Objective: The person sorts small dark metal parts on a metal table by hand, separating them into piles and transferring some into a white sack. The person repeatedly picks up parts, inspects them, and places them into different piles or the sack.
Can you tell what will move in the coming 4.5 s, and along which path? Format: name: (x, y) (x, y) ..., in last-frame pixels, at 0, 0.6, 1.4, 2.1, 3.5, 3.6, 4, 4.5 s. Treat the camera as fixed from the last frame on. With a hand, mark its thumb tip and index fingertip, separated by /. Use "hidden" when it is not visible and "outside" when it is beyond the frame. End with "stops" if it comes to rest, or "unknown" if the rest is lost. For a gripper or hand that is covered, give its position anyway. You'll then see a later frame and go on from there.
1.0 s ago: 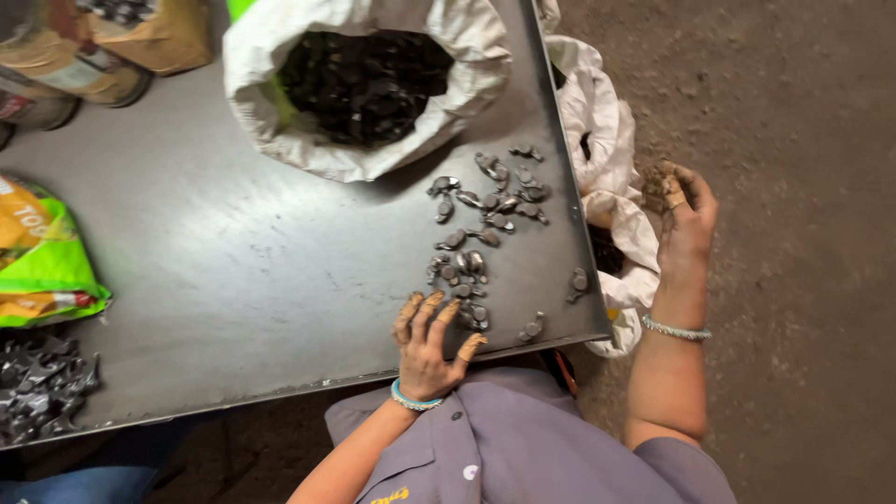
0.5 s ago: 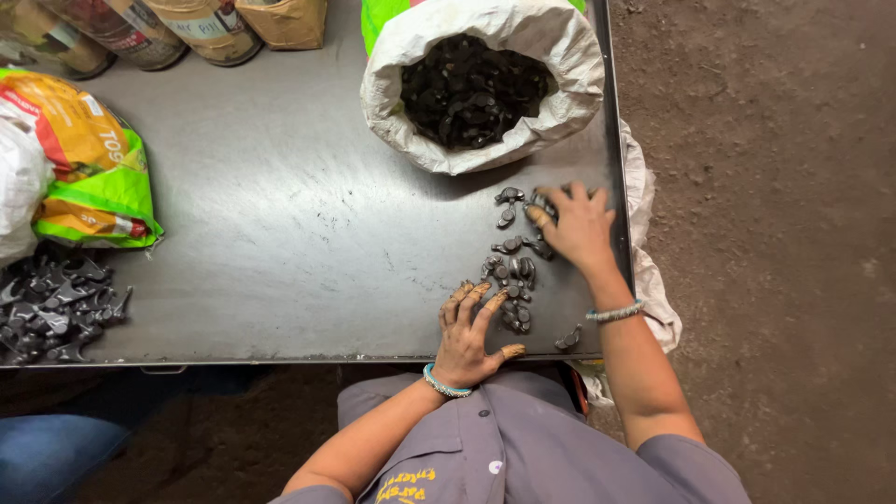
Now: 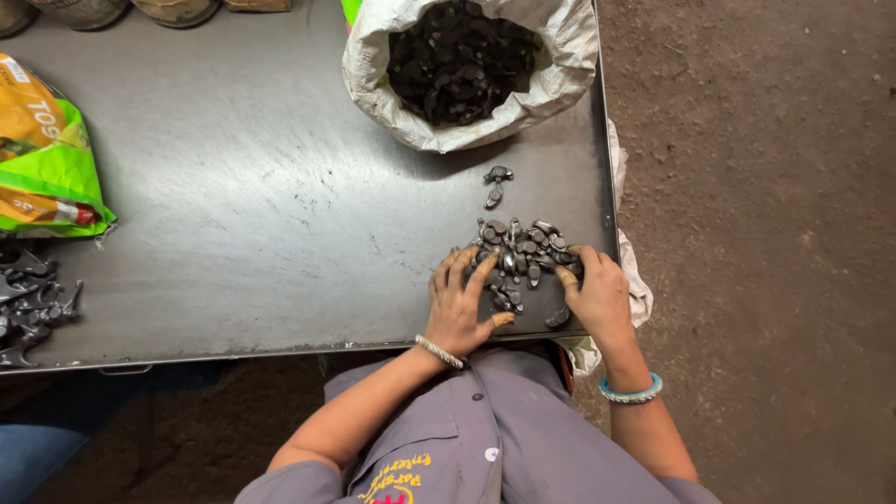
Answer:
bunch of small dark metal parts: (521, 258) (525, 260) (513, 254) (543, 226) hidden hidden hidden hidden
bunch of small dark metal parts: hidden hidden hidden (527, 186) (527, 186) (527, 186) (501, 225) (496, 259)
left hand: (511, 318)/(491, 255) (511, 230)/(513, 153) (476, 299)/(481, 210) (537, 235)/(535, 199) (484, 343)/(469, 236) (488, 337)/(469, 233) (485, 300)/(457, 214) (476, 270)/(456, 191)
right hand: (561, 271)/(574, 252) (570, 277)/(609, 251) (531, 322)/(581, 246) (553, 200)/(536, 187) (624, 198)/(637, 181) (567, 198)/(576, 171) (502, 226)/(514, 198) (478, 225)/(469, 204)

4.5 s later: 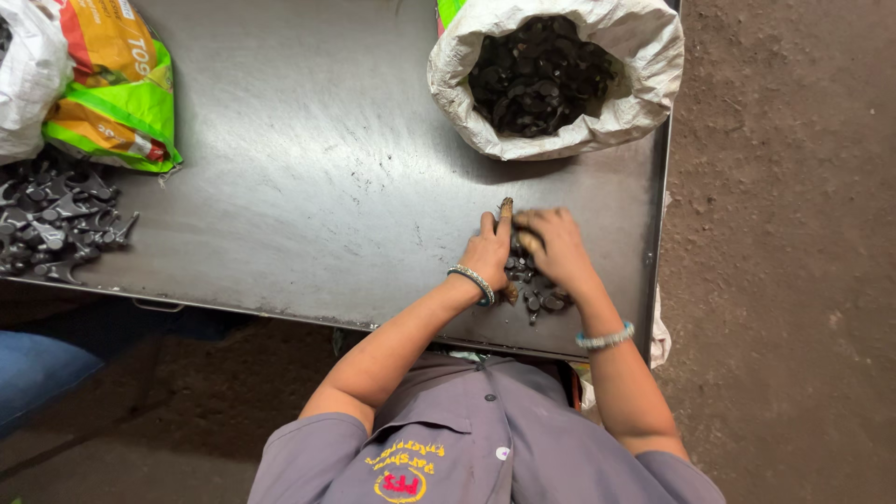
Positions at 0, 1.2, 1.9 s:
bunch of small dark metal parts: (532, 273) (555, 250) (610, 262)
left hand: (507, 281)/(504, 200) (547, 254)/(546, 214) (609, 289)/(609, 248)
right hand: (520, 236)/(515, 214) (557, 235)/(553, 215) (617, 233)/(597, 221)

